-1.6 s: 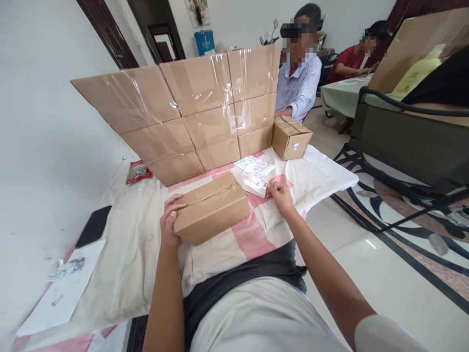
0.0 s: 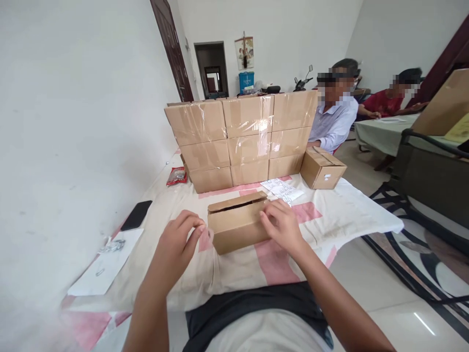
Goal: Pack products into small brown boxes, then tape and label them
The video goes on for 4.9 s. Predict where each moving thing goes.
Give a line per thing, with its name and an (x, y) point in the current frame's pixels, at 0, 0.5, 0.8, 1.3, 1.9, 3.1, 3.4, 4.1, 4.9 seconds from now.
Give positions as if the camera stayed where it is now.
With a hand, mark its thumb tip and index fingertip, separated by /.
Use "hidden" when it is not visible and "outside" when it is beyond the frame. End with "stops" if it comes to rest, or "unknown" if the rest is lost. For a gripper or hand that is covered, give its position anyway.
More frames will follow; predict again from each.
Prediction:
strip of clear tape: (207, 236) (212, 216) (212, 215) (214, 216) hidden (215, 219) stops
left hand: (201, 229)/(203, 234) (215, 219)/(214, 221) (217, 218)/(214, 220) (213, 209)/(209, 211) (218, 218)/(217, 205) (208, 215)/(205, 208) stops
right hand: (262, 214)/(264, 222) (246, 212)/(239, 203) (247, 212)/(240, 204) (247, 212)/(241, 203) (246, 212)/(241, 204) (290, 192)/(281, 189) (287, 195)/(281, 193) (282, 200)/(277, 198) (282, 191)/(282, 194)

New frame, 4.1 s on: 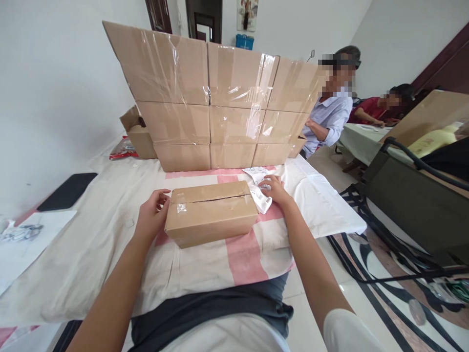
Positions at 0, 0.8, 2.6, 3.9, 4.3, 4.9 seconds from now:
plain small brown box: (211, 211) (211, 211) hidden hidden (204, 213) (269, 221)
right hand: (263, 190)/(259, 187) (265, 181)/(265, 184) (251, 211)/(245, 208) (258, 219)/(251, 216) (250, 228)/(260, 196) (311, 243)/(328, 207)

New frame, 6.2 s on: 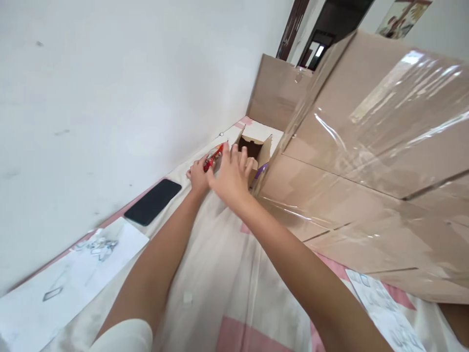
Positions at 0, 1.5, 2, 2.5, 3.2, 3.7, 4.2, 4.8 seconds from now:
red snack packet: (213, 158) outside outside hidden outside hidden outside hidden
left hand: (212, 164)/(208, 156) outside outside unknown

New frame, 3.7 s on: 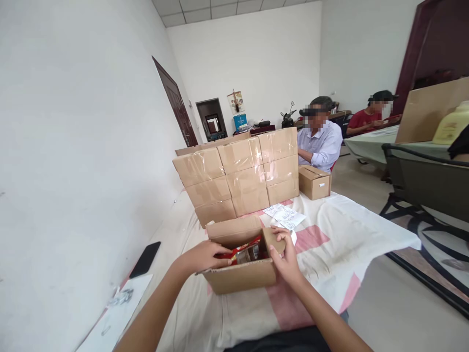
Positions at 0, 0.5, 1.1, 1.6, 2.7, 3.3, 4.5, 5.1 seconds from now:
left hand: (233, 259)/(237, 261) (225, 257)/(227, 260) (185, 272)/(215, 249) (206, 256)/(208, 242) (203, 260)/(215, 258) stops
right hand: (273, 244)/(278, 242) (267, 262)/(253, 245) (272, 258)/(260, 246) (264, 241)/(264, 220) (282, 229)/(288, 233) (283, 229)/(292, 233) (289, 232)/(299, 238) (289, 232)/(304, 239)

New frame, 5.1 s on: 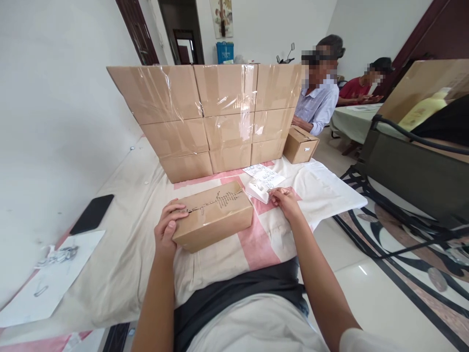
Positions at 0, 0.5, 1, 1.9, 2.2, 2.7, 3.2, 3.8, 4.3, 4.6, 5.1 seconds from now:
strip of clear tape: hidden hidden hidden hidden hidden hidden hidden (240, 232) (230, 237) (219, 243) (199, 214)
left hand: (172, 220)/(187, 216) (172, 220)/(187, 216) (172, 220)/(186, 217) (172, 220)/(186, 216) (172, 220)/(186, 217) (172, 220)/(185, 217) (172, 219)/(184, 216) (221, 232)/(221, 222) (224, 239)/(227, 240) (210, 242)/(218, 243) (190, 208)/(193, 191)
right hand: (271, 192)/(283, 199) (269, 193)/(281, 200) (269, 194)/(280, 201) (271, 193)/(281, 200) (270, 195)/(280, 201) (268, 190)/(271, 198) (268, 190)/(271, 199) (248, 228)/(263, 243) (233, 233)/(242, 241) (220, 248)/(230, 248) (216, 199)/(211, 193)

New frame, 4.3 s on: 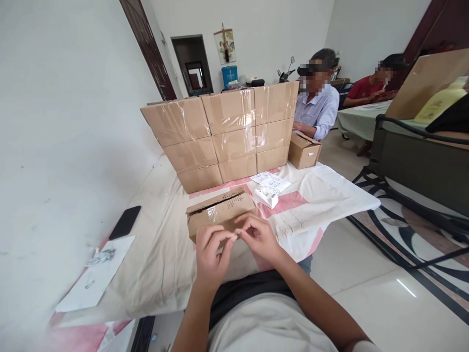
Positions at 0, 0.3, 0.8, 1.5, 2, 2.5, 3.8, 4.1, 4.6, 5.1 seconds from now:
strip of clear tape: (236, 236) (227, 241) (209, 216) (216, 210) (215, 211) (215, 211) (213, 217) (213, 217) (213, 217) hidden
small white label: hidden hidden hidden hidden hidden hidden hidden hidden (256, 178) (228, 199)
left hand: (230, 236)/(233, 237) (219, 239)/(225, 239) (202, 211)/(204, 197) (215, 211)/(217, 194) (211, 203)/(210, 194) (215, 208)/(213, 193) (177, 206)/(175, 207) (190, 213)/(186, 211) (166, 210)/(161, 211) (225, 201)/(228, 204)
right hand: (238, 232)/(247, 239) (227, 245)/(237, 246) (224, 203)/(219, 199) (222, 208)/(219, 202) (222, 208)/(219, 200) (222, 208)/(219, 202) (278, 178)/(271, 177) (271, 183)/(269, 184) (254, 176)/(257, 185) (228, 199)/(230, 203)

